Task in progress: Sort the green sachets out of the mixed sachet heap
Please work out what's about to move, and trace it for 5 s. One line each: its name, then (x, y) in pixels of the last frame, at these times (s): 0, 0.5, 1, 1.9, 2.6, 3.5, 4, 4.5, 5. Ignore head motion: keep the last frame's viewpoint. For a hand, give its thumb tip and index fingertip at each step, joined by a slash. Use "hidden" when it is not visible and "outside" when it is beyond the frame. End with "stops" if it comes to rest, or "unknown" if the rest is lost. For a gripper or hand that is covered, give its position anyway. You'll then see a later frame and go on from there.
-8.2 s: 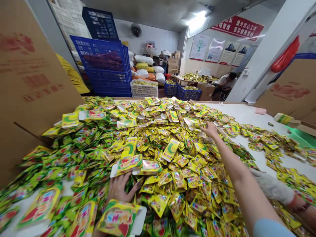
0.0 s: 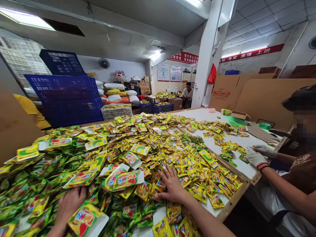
small yellow carton: (124, 180) (124, 180) (124, 180) (124, 180) (124, 180) (122, 177) (133, 167) (130, 200) (121, 217)
bunch of yellow and green sachets: hidden hidden hidden hidden (144, 201) (163, 203) (168, 181) (159, 190) (162, 184)

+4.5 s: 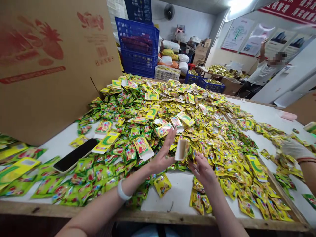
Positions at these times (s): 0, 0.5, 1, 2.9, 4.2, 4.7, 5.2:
small yellow carton: (182, 150) (167, 155) (172, 160) (169, 161) (170, 164) (168, 160) (168, 162)
bunch of yellow and green sachets: (192, 155) (199, 153) (180, 153) hidden (177, 162) (174, 158) hidden
left hand: (177, 156)/(173, 128) (175, 156)/(178, 152) (180, 168)/(175, 169) (177, 170)/(178, 162) (176, 176)/(178, 168) (174, 172)/(173, 166) (177, 173)/(175, 168)
right hand: (193, 155)/(191, 153) (195, 154)/(196, 155) (177, 157)/(177, 157) unknown

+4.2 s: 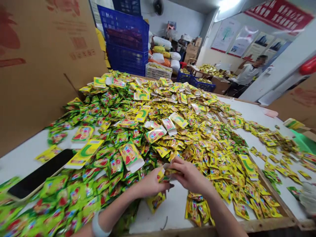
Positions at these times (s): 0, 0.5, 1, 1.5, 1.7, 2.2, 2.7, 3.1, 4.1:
small yellow carton: (162, 174) (160, 170) (160, 174) (160, 168) (161, 169) (160, 164) (159, 164) (215, 142) (217, 132)
left hand: (170, 187)/(172, 177) (167, 184)/(166, 176) (171, 185)/(168, 177) (166, 180)/(166, 174) (166, 182)/(170, 174) (165, 169)/(165, 166) (167, 168)/(164, 171) (170, 171)/(170, 162) (159, 167)/(163, 165)
right hand: (171, 173)/(166, 170) (168, 174)/(166, 170) (167, 185)/(160, 180) (162, 176)/(161, 174) (162, 175)/(162, 176) (165, 164)/(167, 165) (165, 165)/(165, 165) (219, 140)/(217, 142) (181, 160)/(179, 153)

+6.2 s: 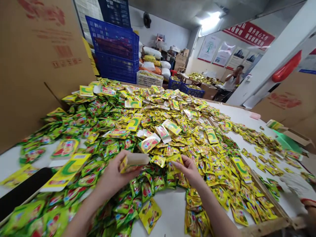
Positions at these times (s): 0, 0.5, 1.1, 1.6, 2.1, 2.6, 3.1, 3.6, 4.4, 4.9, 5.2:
small yellow carton: hidden (155, 180) (160, 190) (160, 193) (160, 194) (160, 193) (156, 196) (161, 192) (213, 150) stops
bunch of yellow and green sachets: (174, 163) (180, 163) (170, 177) (168, 180) (170, 181) (168, 183) hidden hidden hidden hidden hidden
right hand: (173, 165)/(174, 165) (179, 164)/(179, 161) (171, 180)/(172, 181) (175, 179)/(174, 178) (173, 189)/(173, 180) (169, 189)/(175, 190) (167, 195)/(165, 194) (171, 204)/(162, 204) (170, 161)/(167, 161) unknown

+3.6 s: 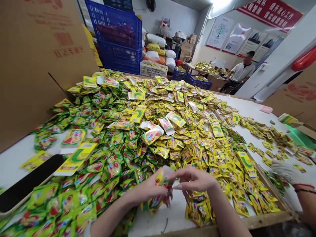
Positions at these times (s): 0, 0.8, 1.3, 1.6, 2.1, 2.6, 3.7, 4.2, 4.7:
small yellow carton: (163, 181) (217, 143) stops
small yellow carton: (153, 135) (153, 135) (153, 135) (153, 135) (153, 135) (153, 132) (140, 162) (148, 162) (152, 167)
bunch of yellow and green sachets: hidden hidden hidden (168, 159) (168, 165) (205, 139) hidden (167, 141) (161, 157)
left hand: (170, 197)/(170, 182) (154, 163)/(158, 162) (159, 159)/(157, 161) (169, 167)/(168, 165) (161, 171)/(161, 161) (157, 134)/(154, 127) (152, 160)/(154, 157) (154, 165)/(157, 161) unknown
right hand: (172, 193)/(164, 193) (173, 153)/(169, 153) unknown

